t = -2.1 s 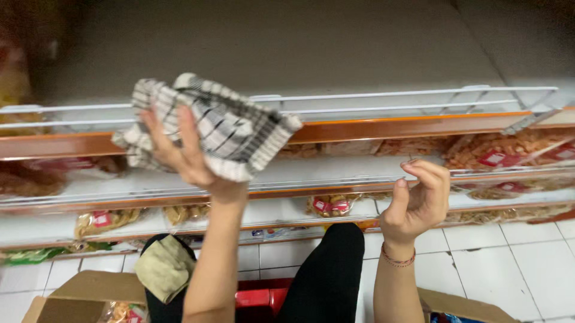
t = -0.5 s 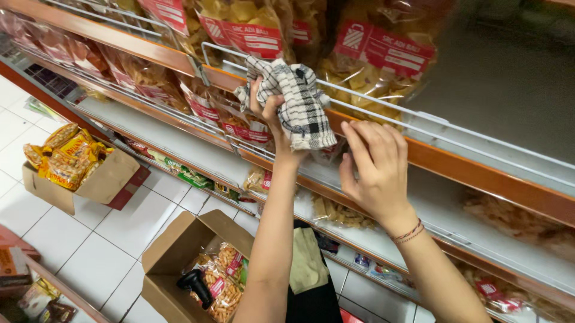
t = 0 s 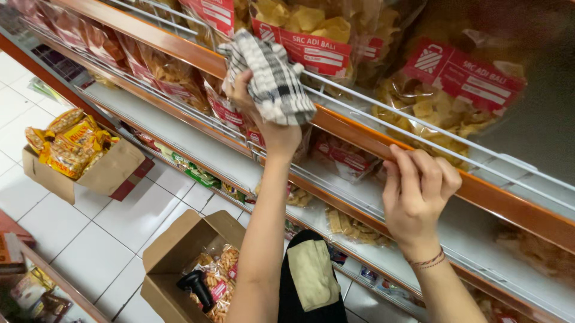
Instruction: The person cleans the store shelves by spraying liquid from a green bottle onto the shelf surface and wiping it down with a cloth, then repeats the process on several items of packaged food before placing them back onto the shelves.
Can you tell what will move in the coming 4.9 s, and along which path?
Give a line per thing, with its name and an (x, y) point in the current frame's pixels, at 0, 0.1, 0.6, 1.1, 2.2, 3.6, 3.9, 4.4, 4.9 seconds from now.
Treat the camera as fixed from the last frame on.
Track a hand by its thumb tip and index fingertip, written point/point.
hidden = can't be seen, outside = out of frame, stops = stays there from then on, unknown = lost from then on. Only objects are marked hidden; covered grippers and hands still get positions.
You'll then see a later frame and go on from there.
black and white checkered cloth: (267, 79) (259, 72) (304, 138) (326, 158) (285, 163) (318, 214) (300, 203) (353, 239) (460, 295)
left hand: (297, 91)/(252, 75) (289, 84)/(248, 68) (299, 139)/(303, 119) (320, 156)/(338, 143) (301, 168)/(288, 162) (321, 233)/(337, 215) (300, 214)/(312, 194) (358, 258)/(373, 233) (460, 307)/(483, 293)
right hand: (388, 164)/(395, 148) (391, 166)/(396, 155) (396, 189)/(391, 179) (395, 191)/(388, 180) (356, 237)/(350, 215) (348, 251)/(348, 231) (348, 252)/(346, 229) (401, 280)/(404, 264) outside

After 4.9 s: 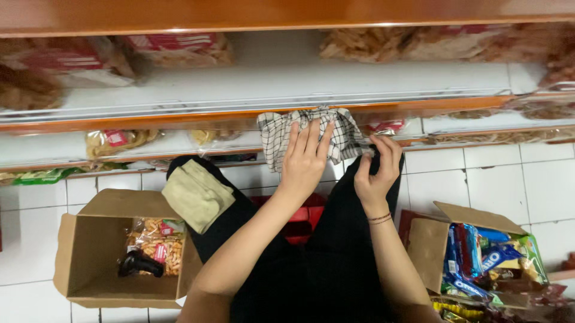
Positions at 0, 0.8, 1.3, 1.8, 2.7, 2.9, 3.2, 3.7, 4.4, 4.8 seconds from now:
black and white checkered cloth: (314, 136) (440, 144) (490, 128) (415, 121) (438, 116) (469, 142) (399, 119) (323, 125) (264, 129) (200, 132)
left hand: (320, 147)/(329, 122) (450, 155)/(471, 133) (518, 152)/(523, 144) (422, 130)/(460, 124) (431, 149)/(438, 144) (459, 176)/(465, 173) (399, 141)/(404, 133) (333, 152)/(340, 139) (287, 144)/(274, 133) (240, 143)/(213, 135)
right hand: (369, 154)/(373, 138) (473, 178)/(489, 165) (507, 191)/(526, 179) (497, 186)/(514, 175) (449, 155)/(459, 142) (480, 171)/(498, 162) (470, 158)/(489, 148) (394, 146)/(402, 134) (302, 146)/(302, 130) (246, 153)/(230, 135)

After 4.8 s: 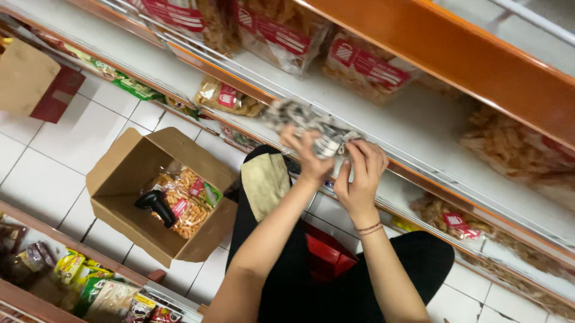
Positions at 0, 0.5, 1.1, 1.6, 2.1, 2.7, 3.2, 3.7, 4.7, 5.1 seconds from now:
black and white checkered cloth: (307, 126) (223, 76) (233, 123) (350, 189) (375, 184) (387, 196) stops
clear bag of orange snack sticks with red label: (179, 208) (179, 208) (179, 208) (179, 208) (179, 208) (179, 208) (179, 208) (201, 199) (169, 198) (225, 203)
left hand: (335, 152)/(317, 134) (235, 81)/(221, 84) (219, 141)/(217, 126) (338, 180)/(332, 169) (366, 184)/(362, 174) (269, 194)/(268, 185) (192, 209)/(194, 214) (210, 208)/(194, 216) (169, 223)/(163, 208) (199, 223)/(190, 195)
right hand: (345, 163)/(346, 143) (310, 156)/(311, 138) (267, 167)/(274, 135) (362, 198)/(365, 193) (376, 194)/(386, 191) (350, 180)/(372, 167) (189, 185)/(178, 176) (201, 186)/(193, 179) (170, 198)/(173, 184) (242, 186)/(236, 174)

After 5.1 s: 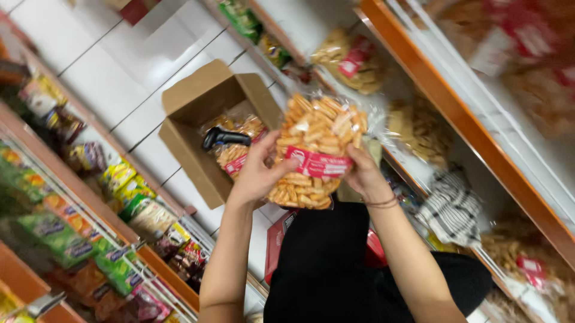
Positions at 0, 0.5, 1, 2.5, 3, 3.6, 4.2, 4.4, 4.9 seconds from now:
pale green cloth: (364, 166) (338, 158) (425, 205) (379, 210) (455, 262) (417, 186) (480, 213) (415, 240) (358, 164)
clear bag of orange snack sticks with red label: (316, 154) (418, 202) (409, 211) (502, 228) (482, 239) (475, 237) (453, 217) (493, 217) (466, 237)
left hand: (298, 163)/(293, 134) (328, 160)/(312, 160) (421, 242)/(456, 241) (362, 187)/(375, 184) (418, 273)/(448, 278) (393, 195)/(401, 186) (439, 250)/(477, 231) (379, 244)/(415, 246) (353, 197)/(362, 162)
right hand: (344, 143)/(332, 130) (467, 209)/(449, 190) (452, 233)/(437, 206) outside/(569, 237) (535, 280)/(501, 234) (547, 266)/(523, 224) (509, 241)/(485, 202) (568, 262)/(550, 214) (537, 277)/(522, 235)

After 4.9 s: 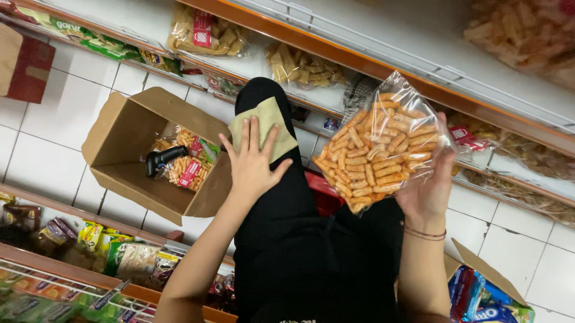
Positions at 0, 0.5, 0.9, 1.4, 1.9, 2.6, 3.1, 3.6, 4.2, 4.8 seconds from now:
black and white checkered cloth: (359, 97) (378, 104) (441, 118) (506, 159) (394, 162) (457, 193) (537, 175) (545, 140) (370, 116) (378, 115)
pale green cloth: (263, 131) (255, 144) stops
clear bag of orange snack sticks with red label: (382, 148) (438, 178) (439, 181) (431, 154) (463, 160) (434, 177) (440, 160) (398, 196) (473, 219) (453, 197)
left hand: (287, 161)/(274, 125) (361, 151)/(383, 117) (374, 149)/(383, 126) (409, 195)/(429, 166) (359, 190)/(354, 162) (369, 219)/(372, 201) (422, 226)/(438, 203) (437, 179)/(453, 136) (346, 146)/(362, 119) (365, 151)/(377, 109)
right hand: (456, 153)/(437, 113) (505, 185)/(484, 153) (496, 188)/(476, 162) (469, 174)/(436, 141) (545, 198)/(530, 150) (433, 175)/(437, 145) (429, 233)/(415, 175) (380, 243)/(376, 193) (455, 253)/(468, 207) (456, 239)/(451, 196)

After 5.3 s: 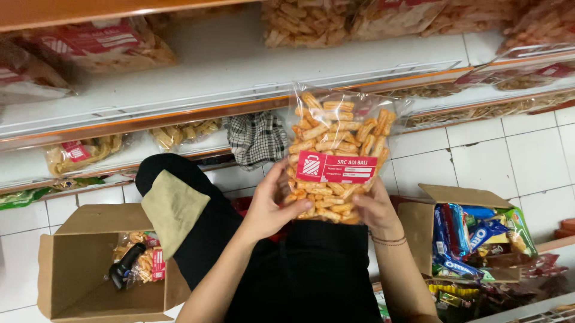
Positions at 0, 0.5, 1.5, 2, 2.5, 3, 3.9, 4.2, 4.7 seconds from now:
clear bag of orange snack sticks with red label: (337, 157) (318, 56) (313, 35) (303, 27) hidden hidden hidden hidden hidden
clear bag of orange snack sticks with red label: (151, 265) (151, 265) (151, 265) (151, 265) (151, 265) (152, 255) (117, 274) (80, 297) (39, 300)
left hand: (308, 204)/(294, 159) (290, 116)/(251, 51) (285, 71)/(273, 40) (245, 141)/(235, 114) (122, 274)/(109, 271) (144, 262)/(145, 264) (124, 284)/(120, 292) (75, 308)/(84, 305) outside
right hand: (350, 198)/(350, 160) (341, 119)/(364, 70) (343, 62)/(366, 33) (316, 92)/(323, 71) (80, 246)/(54, 243) (99, 260)/(89, 258) (124, 255)/(117, 249) (73, 295)/(60, 279) (68, 310)/(36, 268)

